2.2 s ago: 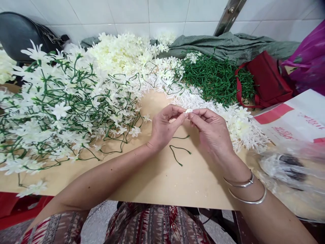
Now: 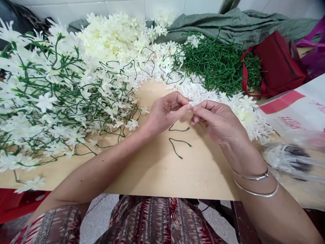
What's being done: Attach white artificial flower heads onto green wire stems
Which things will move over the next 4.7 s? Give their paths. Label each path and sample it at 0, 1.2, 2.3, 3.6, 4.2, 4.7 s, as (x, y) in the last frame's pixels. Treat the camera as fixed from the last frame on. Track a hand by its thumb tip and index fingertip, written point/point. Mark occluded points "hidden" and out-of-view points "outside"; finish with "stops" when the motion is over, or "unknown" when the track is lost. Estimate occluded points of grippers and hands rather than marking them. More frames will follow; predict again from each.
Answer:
small white flower head: (191, 105) (189, 104) (181, 110) (195, 107) (195, 109) (199, 104)
left hand: (195, 108)/(187, 110) (196, 101)/(188, 108) (185, 95)/(181, 100) (168, 116)/(171, 118) (170, 115)/(171, 117) (184, 115)/(184, 114)
right hand: (187, 108)/(195, 115) (188, 109)/(197, 110) (181, 114)/(187, 114) (191, 107)/(196, 107) (192, 108)/(197, 108) (198, 102)/(203, 103)

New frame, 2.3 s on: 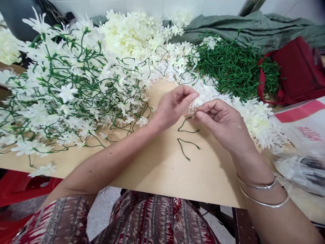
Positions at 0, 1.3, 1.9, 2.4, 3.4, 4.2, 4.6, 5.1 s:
forked green wire stem: (182, 130) (182, 130) (182, 130) (188, 129) (191, 139) (184, 137) (184, 128) (177, 132)
small white flower head: (194, 110) (208, 108) (208, 110) (214, 105) (214, 105) (211, 107) (210, 108) (197, 119)
left hand: (200, 95)/(194, 100) (178, 115)/(180, 118) (179, 115)/(180, 117) (195, 116)/(195, 115) (191, 119)/(191, 122) (179, 120)/(181, 124) (193, 121)/(191, 117) (188, 121)/(186, 121)
right hand: (194, 114)/(200, 114) (204, 108)/(209, 108) (206, 109)/(210, 110) (213, 103)/(217, 105) (211, 104)/(217, 104) (207, 106)/(212, 105) (206, 109)/(211, 106) (195, 118)/(197, 119)

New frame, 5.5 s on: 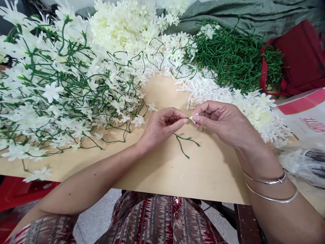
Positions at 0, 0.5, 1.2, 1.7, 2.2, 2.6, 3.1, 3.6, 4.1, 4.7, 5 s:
forked green wire stem: (179, 134) (179, 134) (179, 133) (178, 133) (176, 124) (170, 117) stops
small white flower head: (193, 119) (189, 121) (192, 118) (190, 119) (189, 107) (178, 102) stops
small white flower head: (199, 127) (199, 127) (199, 127) (199, 127) (199, 127) (197, 126) (188, 116) (182, 112) (182, 112) (185, 112) (186, 111)
left hand: (190, 121)/(185, 122) (186, 122)/(183, 126) (186, 121)/(186, 122) (186, 120)/(183, 124) (182, 112)/(180, 114) (182, 118)/(182, 107) (184, 116)/(183, 119) (180, 113)/(181, 112) (186, 111)/(182, 113) (190, 114)/(185, 111) (192, 116)/(186, 112)
right hand: (189, 119)/(193, 120) (187, 122)/(191, 123) (187, 120)/(192, 116) (184, 120)/(190, 120) (194, 111)/(198, 108) (195, 124)/(202, 128) (192, 112)/(190, 112) (197, 105)/(200, 107) (186, 113)/(186, 115) (187, 112)/(188, 114) (188, 112)/(190, 114)

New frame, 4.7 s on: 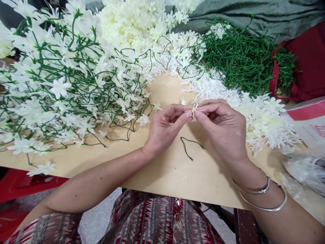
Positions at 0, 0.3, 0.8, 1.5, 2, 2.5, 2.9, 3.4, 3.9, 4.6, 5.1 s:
forked green wire stem: (177, 117) (177, 117) (177, 117) (177, 117) (177, 117) (177, 117) (177, 117) (184, 98) (191, 80) (191, 84) (187, 92)
small white flower head: (184, 102) (184, 102) (184, 102) (184, 102) (184, 102) (184, 102) (184, 102) (193, 102) (195, 89) (198, 93) (197, 98)
small white flower head: (192, 113) (193, 112) (199, 110) (200, 109) (200, 107) (205, 102) (210, 98) (211, 99) (213, 99) (206, 100) (200, 106)
left hand: (197, 115)/(192, 112) (199, 118)/(193, 113) (198, 118)/(192, 118) (196, 117)/(195, 118) (195, 118)/(195, 118) (186, 118)/(189, 111) (182, 117)/(180, 122) (187, 118)/(183, 120) (192, 109)/(190, 112) (195, 111)/(194, 111) (196, 113)/(193, 115)
right hand: (194, 113)/(194, 115) (194, 113)/(197, 115) (198, 114)/(202, 112) (200, 115)/(201, 117) (198, 112)/(198, 110) (202, 105)/(207, 105) (209, 99)/(211, 104) (210, 99)/(210, 105) (212, 98)/(210, 104) (204, 101)/(203, 111) (199, 105)/(201, 112)

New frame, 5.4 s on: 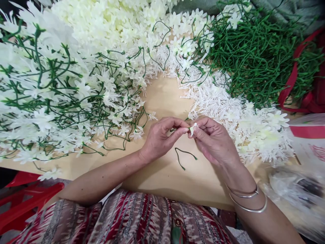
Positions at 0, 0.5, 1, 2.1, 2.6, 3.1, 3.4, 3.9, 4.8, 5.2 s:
forked green wire stem: (176, 127) (174, 131) (175, 128) (176, 130) (177, 131) (180, 132) (178, 128) (177, 130) (184, 131) (180, 141)
small white flower head: (192, 115) (189, 115) (190, 116) hidden hidden hidden hidden hidden hidden (194, 142)
small white flower head: (193, 129) (194, 128) (198, 128) (193, 129) (194, 130) (194, 132) (191, 130) (187, 130) (203, 126) (199, 129)
left hand: (190, 130)/(187, 130) (190, 130)/(190, 129) (188, 128)/(188, 123) (191, 131)/(189, 130) (191, 133)/(190, 132) (194, 136)/(192, 133) (189, 131)/(186, 129) (184, 129)/(183, 129) (187, 127)/(189, 125) (193, 131)/(191, 132)
right hand: (191, 129)/(195, 131) (193, 127)/(193, 124) (197, 125)/(198, 123) (190, 129)/(194, 127) (193, 130)/(193, 131) (192, 129)/(194, 135) (192, 130)/(189, 132) (189, 133)/(187, 135) (201, 126)/(202, 126) (198, 130)/(198, 132)

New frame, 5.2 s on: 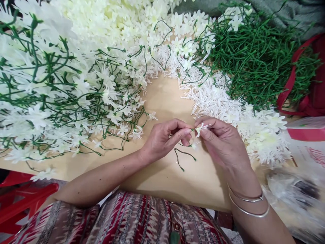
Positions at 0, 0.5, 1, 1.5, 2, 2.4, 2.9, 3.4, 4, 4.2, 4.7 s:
forked green wire stem: (182, 141) (181, 146) (180, 144) (183, 144) (182, 146) (183, 146) (183, 145) (183, 145) (181, 148) (180, 149) (182, 146)
small white flower head: (194, 143) (193, 151) (193, 147) (203, 149) (203, 150) (203, 146) (197, 146) (203, 148) (192, 154) (191, 154) (200, 150)
small white flower head: (200, 129) (193, 132) (191, 130) (196, 129) (193, 130) (192, 130) (195, 132) (195, 132) (194, 132) (194, 133) (192, 126)
left hand: (193, 132)/(191, 132) (194, 133)/(191, 136) (195, 131)/(189, 136) (192, 133)/(189, 129) (192, 132)/(187, 133) (192, 133)/(187, 134) (193, 133)/(186, 133) (191, 133)/(189, 133) (194, 133)/(188, 136) (193, 134)/(188, 137) (190, 129)/(186, 127)
right hand: (198, 130)/(198, 133) (192, 133)/(196, 136) (188, 131)/(194, 132) (192, 130)/(197, 130) (190, 131)/(194, 132) (188, 132)/(194, 134) (196, 133)/(194, 125) (191, 132)/(196, 131) (189, 133)/(194, 135) (190, 134)/(193, 136) (202, 129)/(199, 128)

